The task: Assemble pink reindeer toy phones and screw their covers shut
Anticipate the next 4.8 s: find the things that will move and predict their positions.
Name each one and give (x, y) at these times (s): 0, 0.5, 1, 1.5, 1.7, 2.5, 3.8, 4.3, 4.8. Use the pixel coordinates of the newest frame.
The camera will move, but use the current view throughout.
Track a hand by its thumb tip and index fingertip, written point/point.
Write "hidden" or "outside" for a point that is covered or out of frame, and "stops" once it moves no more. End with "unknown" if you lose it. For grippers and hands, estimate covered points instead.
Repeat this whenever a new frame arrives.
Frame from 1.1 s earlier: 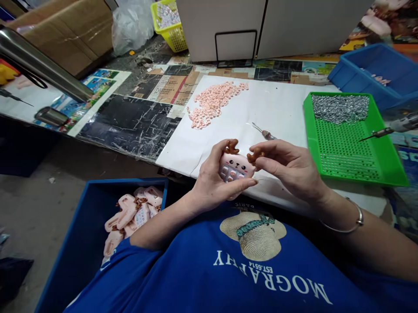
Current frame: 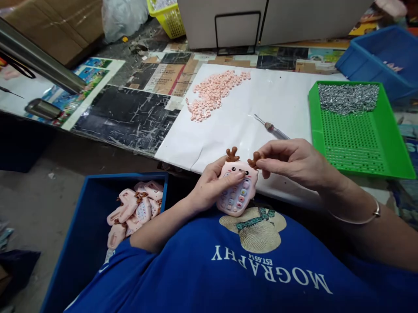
pink reindeer toy phone body with antlers: (236, 186) (236, 187) (237, 187) (242, 195) (243, 202) (239, 209) (220, 224) (220, 230) (220, 191)
left hand: (245, 173)/(247, 169) (241, 173)/(241, 169) (238, 170)/(240, 166) (245, 171)/(255, 167) (251, 185)/(261, 179) (253, 191)/(263, 182) (241, 258)/(247, 219) (237, 285)/(237, 232) (230, 175)/(243, 173)
right hand: (253, 163)/(256, 167) (252, 160)/(253, 169) (254, 160)/(257, 175) (251, 187)/(244, 145) (257, 196)/(244, 172) (255, 202)/(244, 188) (238, 255)/(229, 240) (232, 271)/(226, 263) (263, 149)/(260, 134)

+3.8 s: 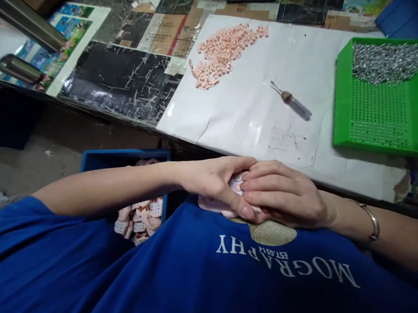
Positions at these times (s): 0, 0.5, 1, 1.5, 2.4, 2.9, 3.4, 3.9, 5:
pink reindeer toy phone body with antlers: (234, 193) (233, 198) (232, 162) (239, 114) (239, 116) (238, 119) (241, 116) (249, 124) (273, 114)
small clear-handled screwdriver: (291, 100) (291, 100) (291, 100) (308, 74) (283, 101) (288, 99) (321, 89) (287, 102) (291, 96)
left hand: (259, 223)/(261, 188) (255, 247)/(251, 200) (247, 141)/(256, 145) (252, 128)/(246, 95) (245, 129)/(243, 110) (242, 131)/(240, 110) (254, 122)/(252, 116) (263, 130)/(266, 101) (283, 106)/(270, 97)
right hand: (254, 221)/(244, 207) (248, 235)/(241, 228) (281, 119)/(278, 101) (295, 96)/(292, 80) (282, 71)/(260, 105) (292, 59)/(267, 98) (295, 84)/(298, 86) (283, 102)/(285, 82) (274, 134)/(269, 103)

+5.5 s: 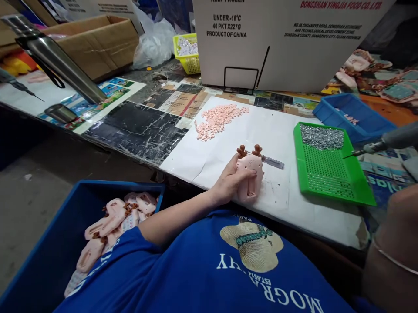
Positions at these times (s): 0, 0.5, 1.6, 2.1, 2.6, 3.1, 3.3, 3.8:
pink reindeer toy phone body with antlers: (249, 177) (257, 182) (271, 168) (272, 170) (266, 175) (267, 185) (268, 186) (259, 180)
gray electric screwdriver: hidden hidden hidden hidden (402, 158) (398, 132) (398, 115) (396, 128)
left hand: (259, 170)/(254, 158) (267, 180)/(266, 170) (272, 182)/(282, 157) (262, 187)/(276, 160) (275, 187)/(276, 167) (278, 183)/(270, 175) (279, 186)/(274, 176) (268, 185)/(258, 158)

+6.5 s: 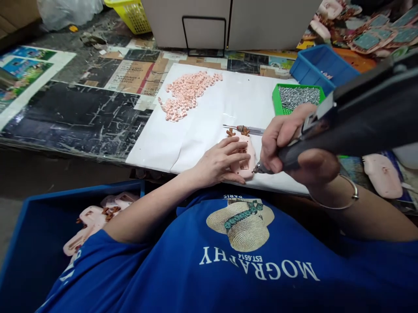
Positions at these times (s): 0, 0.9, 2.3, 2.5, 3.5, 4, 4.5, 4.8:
pink reindeer toy phone body with antlers: (242, 156) (246, 151) (250, 154) (250, 153) (246, 153) (249, 143) (249, 136) (240, 141)
gray electric screwdriver: (343, 123) (330, 125) (356, 123) (359, 121) (388, 108) (411, 98) stops
left hand: (244, 185)/(249, 159) (256, 179)/(253, 155) (254, 167)/(250, 148) (253, 168)/(250, 148) (227, 135)/(231, 126) (225, 143)/(224, 129) (221, 132)/(218, 111) (219, 135)/(216, 115)
right hand: (302, 150)/(283, 140) (290, 158)/(283, 145) (348, 132)/(322, 131) (358, 126)/(321, 128) unknown

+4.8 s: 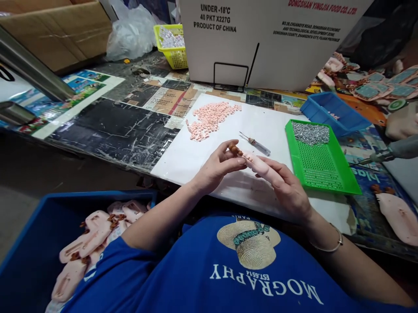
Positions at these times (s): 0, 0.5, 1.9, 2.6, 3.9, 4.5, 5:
pink reindeer toy phone body with antlers: (261, 168) (251, 170) (260, 162) (266, 154) (263, 158) (263, 162) (265, 164)
pink phone front cover with keypad holes: hidden hidden (261, 183) (245, 159) (227, 138) stops
left hand: (245, 161)/(240, 142) (247, 179)/(237, 153) (244, 182)/(246, 161) (237, 158)/(237, 139) (254, 145)/(250, 144) (258, 144)/(253, 146) (254, 131)/(253, 139)
right hand: (271, 181)/(261, 162) (250, 183)/(246, 162) (255, 154)/(250, 152) (269, 137)/(262, 137) (263, 144)/(256, 141) (264, 147)/(257, 144) (261, 140)/(261, 146)

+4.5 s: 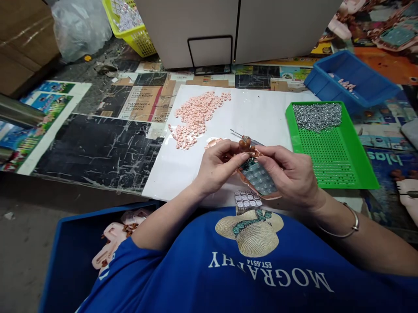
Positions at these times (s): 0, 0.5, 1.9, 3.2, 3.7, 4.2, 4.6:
pink reindeer toy phone body with antlers: (258, 177) (261, 178) (248, 178) (185, 162) stops
white keypad button sheet: (248, 202) (248, 202) (248, 202) (248, 202) (239, 198) (229, 151) (231, 145)
left hand: (250, 155)/(245, 156) (242, 142)/(244, 146) (244, 161)/(244, 156) (174, 143)/(180, 140) (173, 143)/(177, 140) (174, 145)/(179, 144) (176, 144)/(180, 143)
right hand: (258, 158)/(250, 153) (254, 148)/(256, 152) (248, 155)/(247, 152) (244, 180)/(238, 181) (250, 202)/(237, 205) (230, 151)/(229, 154) (231, 142)/(236, 145)

